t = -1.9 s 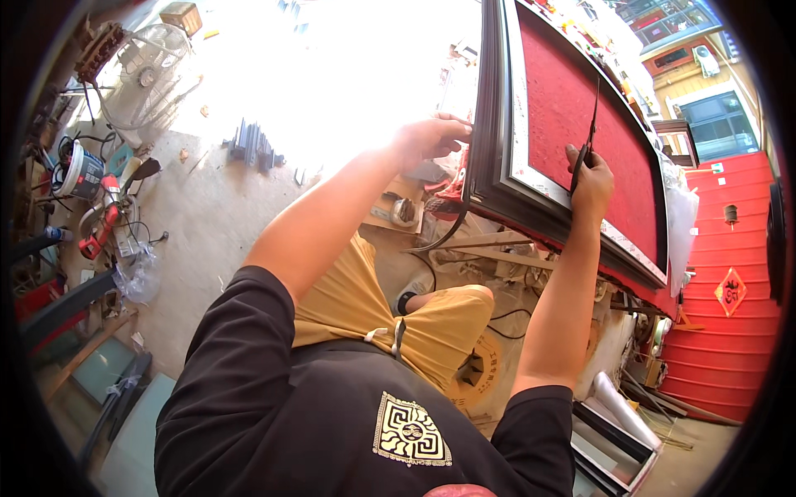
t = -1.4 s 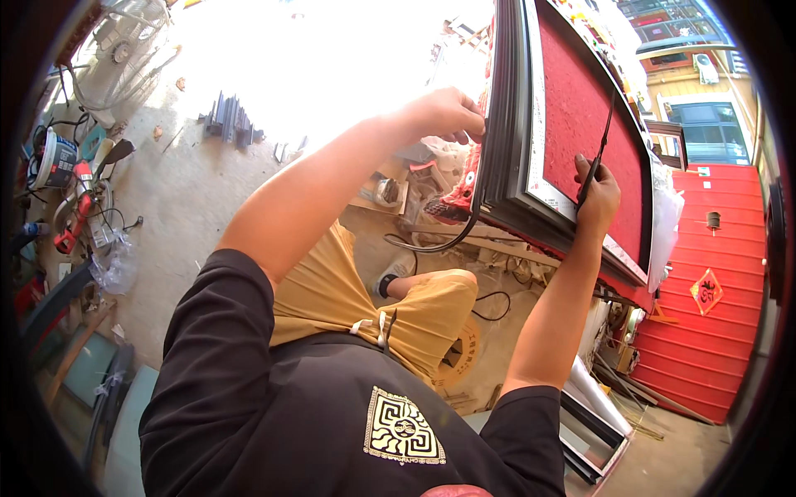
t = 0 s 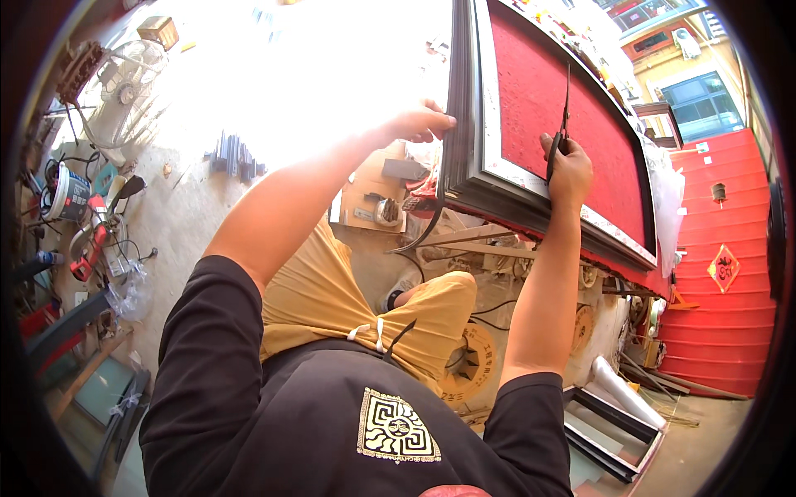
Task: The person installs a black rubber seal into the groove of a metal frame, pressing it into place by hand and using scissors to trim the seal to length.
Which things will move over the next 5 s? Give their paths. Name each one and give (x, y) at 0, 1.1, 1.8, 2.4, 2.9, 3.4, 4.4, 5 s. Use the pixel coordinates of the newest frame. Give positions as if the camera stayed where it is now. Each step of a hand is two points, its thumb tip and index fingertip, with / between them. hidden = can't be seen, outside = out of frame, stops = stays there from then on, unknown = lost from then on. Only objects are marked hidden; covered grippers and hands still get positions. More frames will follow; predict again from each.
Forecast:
black-handled scissors: (563, 124) (562, 119) (554, 118) (555, 121) (552, 121) (561, 131) (551, 113) (553, 114)
black rubber seal strip: (440, 199) (427, 195) (414, 197) (422, 192) (429, 190) (426, 193) (418, 202) (417, 200)
left hand: (455, 121)/(443, 126) (449, 98)/(440, 108) (432, 84)/(433, 94) (451, 91)/(440, 97) (354, 151)/(354, 160) (335, 220)/(336, 218) (437, 165)/(425, 158) (439, 164)/(428, 162)
right hand: (544, 132)/(552, 145) (542, 129)/(550, 141) (540, 130)/(544, 142) (538, 128)/(546, 133) (537, 126)/(539, 132) (549, 137)/(551, 138) (538, 124)/(542, 135) (539, 125)/(544, 138)

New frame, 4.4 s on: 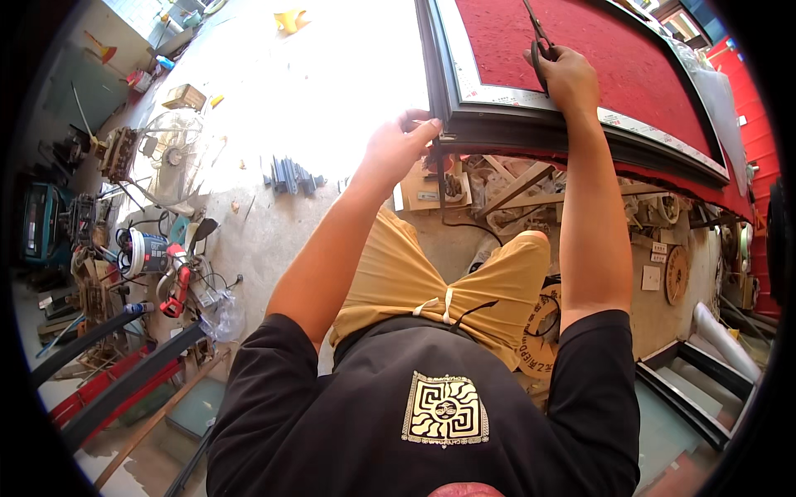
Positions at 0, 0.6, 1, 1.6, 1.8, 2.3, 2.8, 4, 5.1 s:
black-handled scissors: (539, 32) (541, 33) (542, 31) (550, 62) (524, 74) (503, 102) (521, 113) (531, 177) (508, 198)
black rubber seal strip: (439, 162) (439, 160) (439, 156) (427, 175) (424, 181) (436, 179) (454, 191) (437, 182) (433, 187)
left hand: (436, 119)/(432, 119) (441, 119)/(436, 122) (440, 116)/(434, 120) (425, 135)/(421, 143) (415, 144)/(413, 160) (435, 173)/(422, 168) (442, 173)/(435, 176) (426, 182)/(426, 186) (424, 184)/(432, 186)
right hand: (530, 48)/(544, 58) (530, 48)/(548, 60) (531, 46)/(547, 58) (524, 74)/(546, 78) (512, 94)/(529, 85) (506, 116)/(516, 113) (524, 131)/(529, 122) (538, 182)/(547, 181) (508, 201)/(530, 217)

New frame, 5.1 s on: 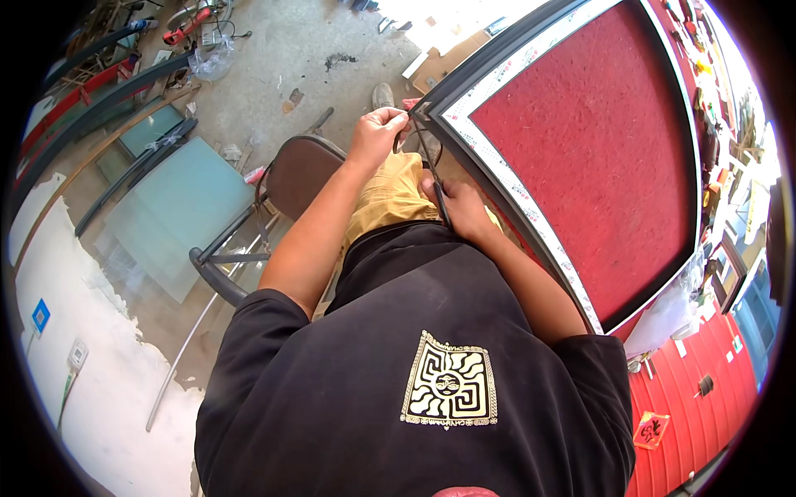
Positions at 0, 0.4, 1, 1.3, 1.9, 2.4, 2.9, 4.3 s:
black-handled scissors: (434, 174) (429, 173) (426, 173) (427, 173) (427, 174) (436, 171) (453, 165) (460, 146)
right hand: (424, 179)/(439, 192) (420, 180)/(437, 197) (416, 180)/(436, 203) (414, 180)/(438, 203) (412, 186)/(440, 204) (424, 187)/(447, 194) (445, 170)/(456, 201) (451, 152)/(480, 184)

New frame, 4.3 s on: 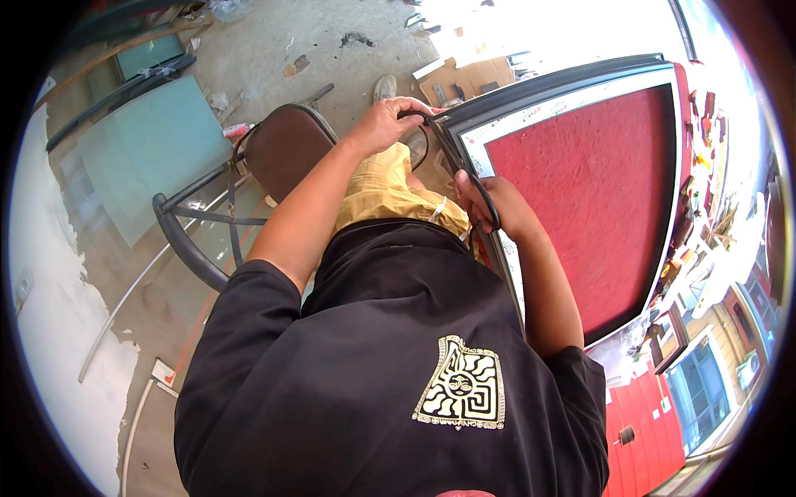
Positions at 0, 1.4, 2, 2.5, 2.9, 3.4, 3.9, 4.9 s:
black-handled scissors: (465, 168) (466, 165) (464, 164) (465, 164) (467, 164) (464, 163) (471, 169) (544, 154)
right hand: (457, 172)/(470, 208) (464, 165)/(471, 208) (461, 166)/(473, 205) (460, 166)/(478, 202) (461, 167)/(483, 205) (459, 172)/(481, 200) (469, 172)/(486, 207) (525, 167)/(537, 170)

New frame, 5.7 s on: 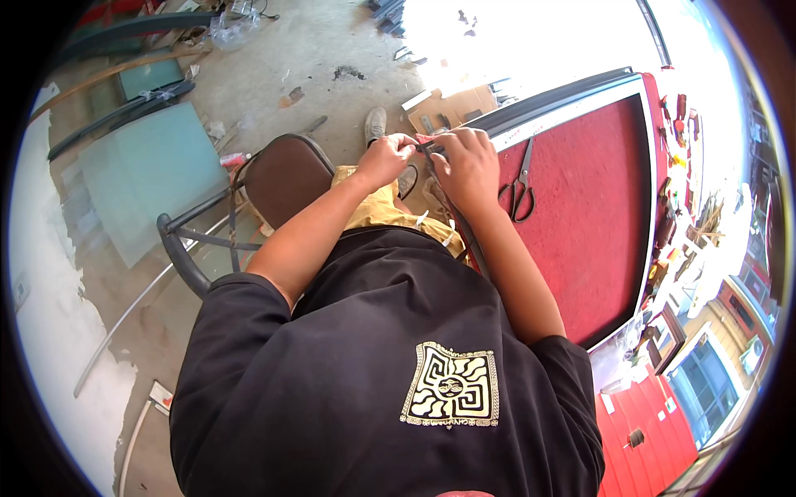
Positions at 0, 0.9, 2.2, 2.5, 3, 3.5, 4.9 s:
black rubber seal strip: (420, 148) (417, 145) (423, 152) (427, 151) (429, 162) (427, 163) (426, 150)
left hand: (412, 144)/(413, 143) (416, 144)/(417, 144) (423, 152)/(420, 153) (425, 150)/(421, 151) (430, 149)/(422, 150) stops
right hand: (442, 153)/(445, 136) (424, 141)/(432, 144) (433, 136)/(436, 136) (432, 133)/(438, 133) (422, 138)/(431, 139) (425, 137)/(437, 137) (432, 133)/(435, 134)

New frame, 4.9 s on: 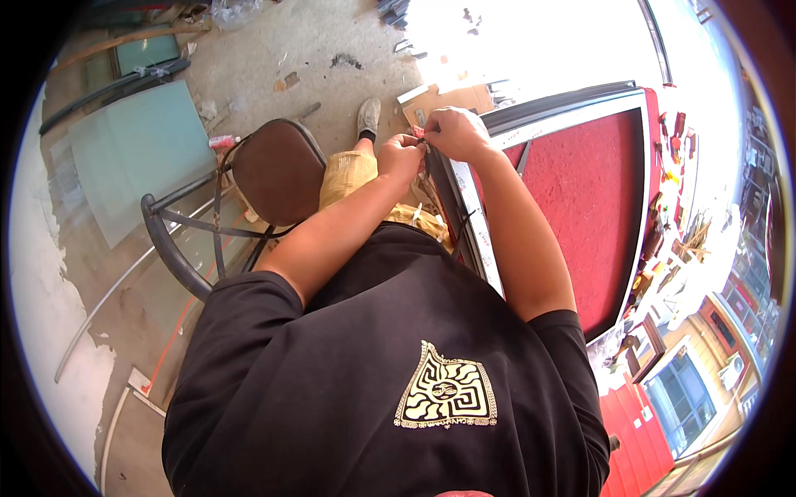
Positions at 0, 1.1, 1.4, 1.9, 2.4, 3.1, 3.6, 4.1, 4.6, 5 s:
black rubber seal strip: (422, 144) (421, 145) (420, 146) (429, 173) (422, 178) (422, 186) (421, 187) (442, 233) (454, 263) (455, 266)
left hand: (426, 140)/(421, 143) (424, 145)/(419, 144) (423, 151)/(419, 150) (421, 152)/(422, 159) (421, 147)/(424, 149) (423, 167)/(429, 163) (418, 160)/(425, 154) (418, 147)/(421, 140) stops
right hand: (429, 127)/(433, 129) (432, 132)/(433, 130) (433, 128)/(434, 127) (446, 185)/(451, 176) (416, 205)/(436, 190) (416, 203)/(433, 195) (403, 211)/(409, 210) (452, 270)/(450, 269) (468, 266)/(473, 262) (468, 262)/(471, 259)

